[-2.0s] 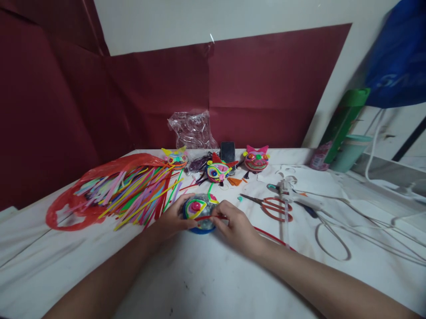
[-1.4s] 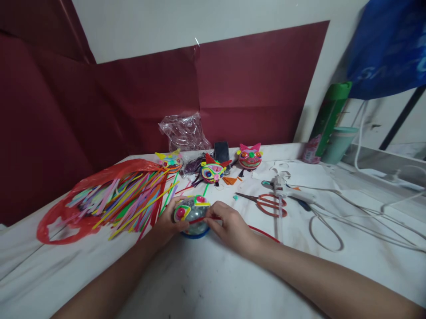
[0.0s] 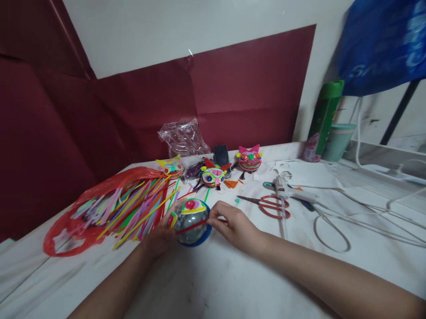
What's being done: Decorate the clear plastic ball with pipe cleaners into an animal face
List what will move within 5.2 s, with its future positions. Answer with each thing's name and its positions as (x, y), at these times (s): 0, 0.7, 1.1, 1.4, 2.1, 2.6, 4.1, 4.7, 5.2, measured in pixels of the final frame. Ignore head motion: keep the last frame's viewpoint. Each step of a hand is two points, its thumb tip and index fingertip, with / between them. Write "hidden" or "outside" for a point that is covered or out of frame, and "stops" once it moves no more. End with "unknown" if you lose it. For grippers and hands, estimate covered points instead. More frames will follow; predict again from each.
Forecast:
red pipe cleaner: (202, 222) (202, 226) (202, 226) (202, 227) (203, 227) (205, 220) (203, 229) (203, 230) (204, 214)
right hand: (209, 219)/(213, 225) (208, 222)/(213, 227) (209, 220)/(213, 224) (208, 220)/(212, 224) (207, 221)/(215, 223) (210, 216)/(215, 219) (206, 228)/(211, 232) (211, 232)/(213, 236) (269, 151)/(268, 156)

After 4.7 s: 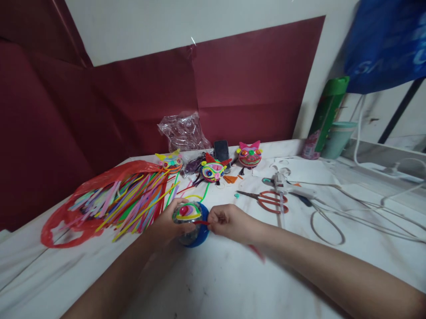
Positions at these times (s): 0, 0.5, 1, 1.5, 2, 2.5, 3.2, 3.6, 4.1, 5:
red pipe cleaner: (203, 222) (203, 207) (210, 215) (208, 218) (209, 223) (207, 224) stops
white hot glue gun: (280, 181) (280, 181) (282, 180) (277, 170) (242, 215) (245, 227) stops
left hand: (195, 227)/(190, 205) (193, 211)/(187, 198) (199, 221)/(190, 201) (200, 226)/(189, 202) (202, 226)/(191, 202) (201, 222)/(190, 203) stops
right hand: (210, 225)/(213, 228) (272, 145)/(270, 150) (292, 194)/(290, 192) (273, 184)/(266, 187) (242, 233)/(235, 231) (245, 246)/(237, 244) (243, 249)/(236, 254) (245, 249)/(239, 257) (248, 248)/(243, 259) (249, 248)/(246, 262)

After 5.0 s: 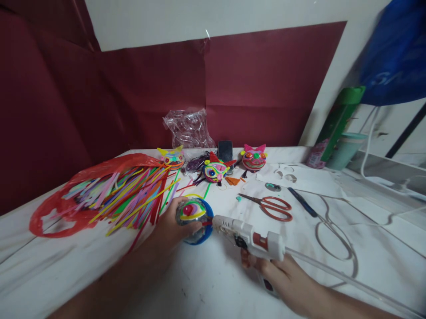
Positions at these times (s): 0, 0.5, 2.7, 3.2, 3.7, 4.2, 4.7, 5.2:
white hot glue gun: (248, 236) (247, 237) (279, 187) (287, 192) stops
right hand: (253, 256)/(249, 270) (254, 258)/(248, 270) (272, 201)/(266, 205) (295, 202)/(296, 200) (235, 220)/(230, 215) (209, 225)/(213, 230) (211, 224)/(215, 228) (212, 224)/(215, 227)

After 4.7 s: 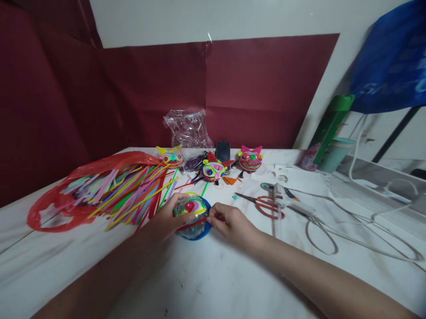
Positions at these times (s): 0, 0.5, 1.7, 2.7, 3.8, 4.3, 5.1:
left hand: (195, 214)/(190, 199) (201, 228)/(191, 200) (203, 228)/(193, 199) (200, 228)/(191, 203) (201, 225)/(190, 205) (198, 216)/(194, 205) (199, 229)/(195, 202)

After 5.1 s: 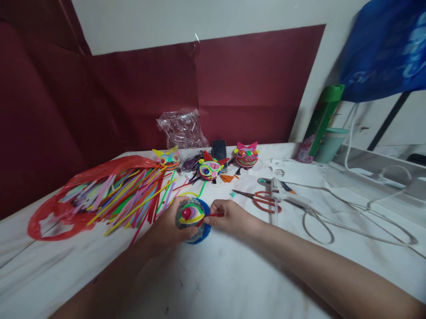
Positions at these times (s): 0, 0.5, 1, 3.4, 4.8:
red pipe cleaner: (203, 221) (202, 222) (205, 211) (212, 209) (205, 223)
left hand: (195, 228)/(190, 202) (197, 228)/(192, 201) (187, 202)/(188, 196) (188, 210)/(188, 197) (192, 235)/(191, 196)
right hand: (204, 221)/(214, 220) (202, 217)/(216, 219) (210, 231)/(204, 199) unknown

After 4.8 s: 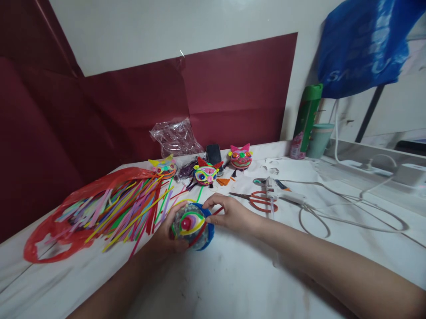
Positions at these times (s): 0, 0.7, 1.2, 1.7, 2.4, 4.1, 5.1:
clear plastic ball with blue trim and eyes: (193, 226) (190, 222) (187, 219) (185, 215) (190, 224) (185, 221) (192, 226)
red pipe cleaner: (202, 230) (196, 218) (192, 208) (189, 198) (202, 217) (194, 207) (209, 222)
white hot glue gun: (272, 187) (272, 187) (272, 187) (272, 187) (272, 187) (271, 183) (238, 244)
left hand: (189, 243)/(187, 203) (180, 234)/(182, 200) unknown
right hand: (205, 221)/(203, 211) (211, 204)/(208, 206) (219, 193)/(218, 200) (200, 219)/(203, 200) (201, 245)/(195, 213) (274, 193)/(270, 196) (247, 257)/(243, 254)

